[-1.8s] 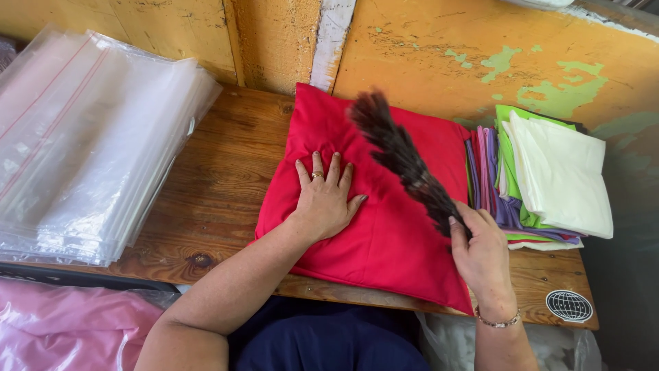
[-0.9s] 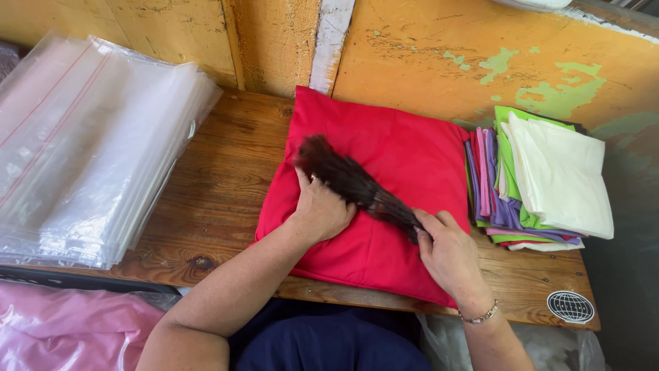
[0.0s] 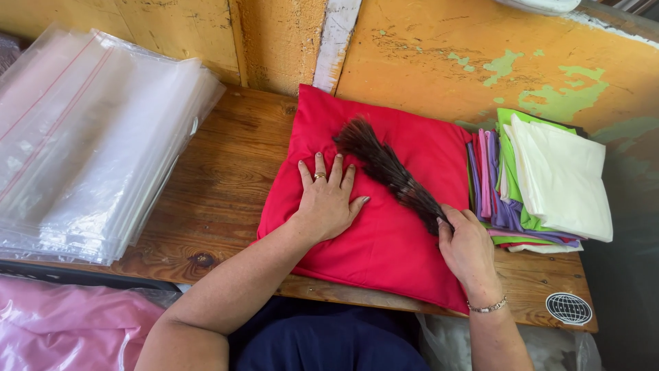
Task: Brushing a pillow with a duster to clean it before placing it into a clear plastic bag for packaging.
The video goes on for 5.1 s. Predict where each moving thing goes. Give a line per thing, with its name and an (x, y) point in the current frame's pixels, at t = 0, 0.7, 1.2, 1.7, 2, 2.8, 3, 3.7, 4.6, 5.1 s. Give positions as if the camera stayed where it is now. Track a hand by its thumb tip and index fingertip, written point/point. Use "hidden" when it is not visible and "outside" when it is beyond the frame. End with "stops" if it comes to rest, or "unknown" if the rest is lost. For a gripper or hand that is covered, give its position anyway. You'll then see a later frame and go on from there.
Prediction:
dark feather duster: (396, 180) (386, 183) (361, 196) (386, 177) (407, 171) (411, 170) (399, 174) (436, 167) (441, 167) (385, 181)
right hand: (440, 220)/(440, 206) (437, 228)/(432, 207) (415, 236)/(410, 216) (433, 225)/(433, 208) (449, 217)/(448, 200) (450, 216)/(452, 201) (440, 219)/(441, 203) (470, 213)/(472, 198) (474, 211)/(475, 198) (436, 224)/(434, 206)

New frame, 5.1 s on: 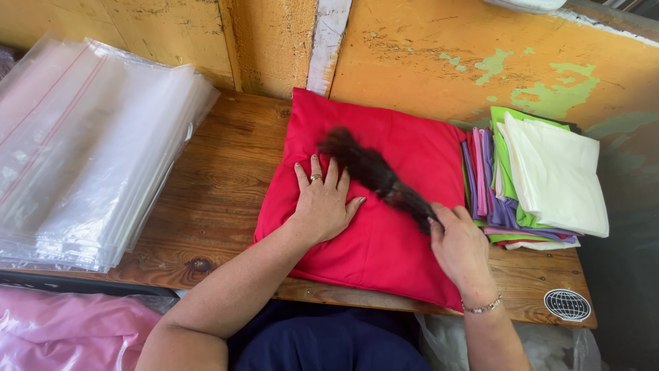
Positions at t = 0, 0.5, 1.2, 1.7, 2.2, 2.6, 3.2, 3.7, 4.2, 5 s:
red pillow: (367, 197) (367, 197) (367, 197) (367, 197) (367, 197) (367, 197) (363, 198) (354, 191) (355, 195) (339, 208)
dark feather duster: (381, 182) (373, 185) (405, 178) (454, 169) (381, 188) (454, 173) (428, 177) (460, 179) (459, 188) (475, 244)
left hand: (361, 200)/(346, 170) (360, 201)/(342, 176) (361, 201)/(347, 170) (362, 200)/(347, 170) (364, 199)/(346, 173) (361, 202)/(346, 171) (357, 200)/(335, 189) (351, 185)/(336, 161) (363, 216)/(349, 176) (421, 210)/(380, 205)
right hand: (432, 223)/(430, 206) (422, 231)/(420, 211) (443, 231)/(443, 215) (472, 220)/(477, 211) (435, 238)/(432, 217) (477, 221)/(480, 210) (467, 226)/(465, 213) (486, 222)/(493, 213) (461, 224)/(473, 224) (392, 245)/(388, 237)

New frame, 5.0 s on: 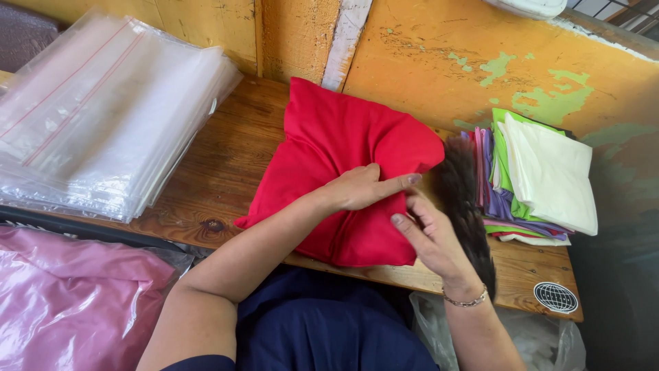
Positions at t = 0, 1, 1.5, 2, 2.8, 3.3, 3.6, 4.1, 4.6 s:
red pillow: (345, 177) (423, 154) (397, 187) (342, 184) (343, 170) stops
dark feather duster: (466, 216) (504, 227) (519, 231) (408, 201) (348, 179) (330, 165) (382, 126) (363, 133) (363, 147)
left hand: (419, 178)/(381, 183) (376, 126)/(386, 121) (354, 175)/(335, 141) (310, 185)/(313, 165) (352, 203)/(355, 168) (352, 207)/(352, 176) (360, 200)/(354, 169) (362, 196)/(354, 168) (369, 190)/(349, 176)
right hand: (391, 215)/(388, 209) (480, 251)/(491, 243) (543, 263)/(541, 240) (427, 234)/(428, 209) (364, 201)/(345, 188) (340, 190)/(323, 182) (391, 142)/(383, 128) (362, 162)/(350, 153) (363, 176)/(353, 165)

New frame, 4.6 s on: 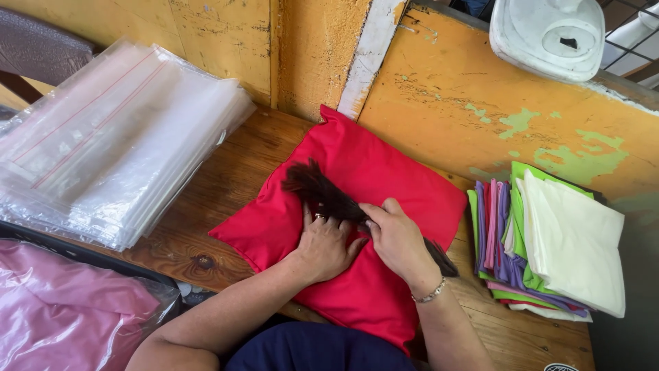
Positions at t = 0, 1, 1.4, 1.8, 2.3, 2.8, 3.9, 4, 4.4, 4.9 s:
red pillow: (348, 225) (348, 225) (348, 225) (348, 225) (341, 218) (385, 225) (371, 217) stops
dark feather duster: (358, 214) (470, 197) (467, 196) (471, 188) (460, 280) stops
left hand: (370, 241)/(352, 220) (316, 211)/(297, 184) (326, 214)/(305, 184) (326, 213)/(304, 182) (328, 215)/(306, 184) (377, 215)/(368, 181) (366, 220)/(354, 184) (367, 219)/(355, 183) (368, 219)/(357, 186) (365, 230)/(353, 197)
right hand: (368, 221)/(358, 208) (467, 215)/(473, 205) (455, 202)/(470, 192) (464, 208)/(467, 197) (413, 205)/(425, 193) (427, 193)/(452, 167) (447, 248)/(453, 247) (482, 275)/(479, 278) unknown

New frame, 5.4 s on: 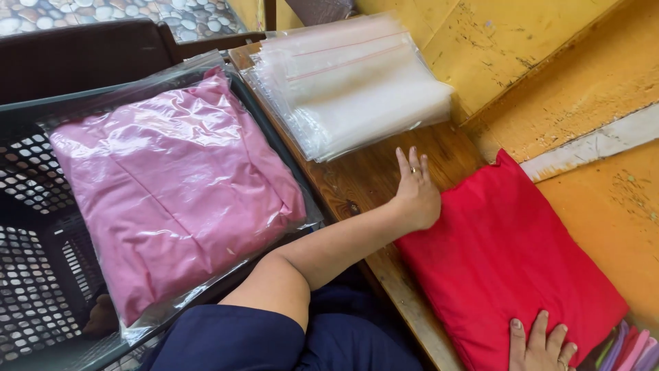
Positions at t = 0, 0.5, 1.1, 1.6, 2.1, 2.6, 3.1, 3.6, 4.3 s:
clear plastic bag: hidden (346, 93) (357, 103) (397, 140) (414, 168) (425, 165) (510, 242) (461, 225) (450, 207)
left hand: (445, 204)/(433, 173) (351, 109)/(344, 81) (358, 112)/(364, 102) (445, 181)/(442, 188) (408, 148)/(411, 147) (401, 143)/(403, 138) (400, 138)/(396, 132) (541, 253)/(500, 241) (472, 230)/(489, 203)
right hand: (513, 321)/(544, 311) (521, 320)/(523, 310) (513, 271)/(545, 250) (460, 157)/(451, 168) (454, 192)/(455, 191) (498, 226)/(496, 224) (608, 304)/(597, 299) (518, 271)/(524, 265) (593, 281)/(599, 279)

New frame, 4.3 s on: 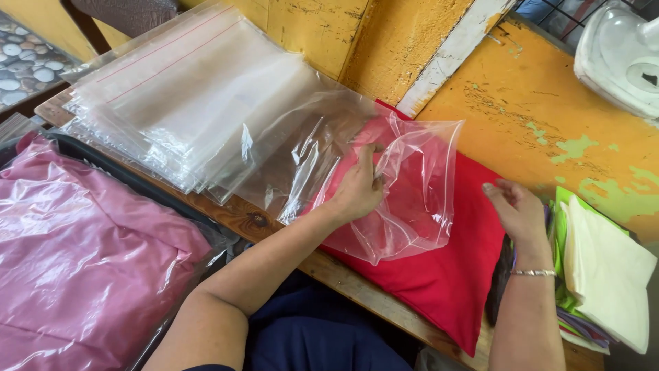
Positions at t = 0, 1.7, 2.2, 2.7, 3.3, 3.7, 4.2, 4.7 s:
red pillow: (417, 222) (589, 247) (520, 320) (515, 296) (489, 265) (443, 248) (433, 264) (439, 253)
clear plastic bag: (350, 170) (359, 176) (361, 187) (353, 191) (361, 184) (357, 184) (347, 180) (381, 170)
left hand: (377, 185)/(381, 154) (380, 185)/(402, 168) (416, 234)/(460, 203) (408, 258)/(476, 247) (417, 279)/(473, 240) (479, 271)/(493, 220) (441, 214)/(446, 207) (501, 261)/(516, 243)
right hand: (485, 188)/(491, 183) (637, 309)/(645, 283) (597, 360)/(578, 337) (564, 300)/(548, 279) (510, 273)/(512, 259) (471, 269)/(480, 243) (446, 287)/(437, 267) (430, 287)/(476, 263)

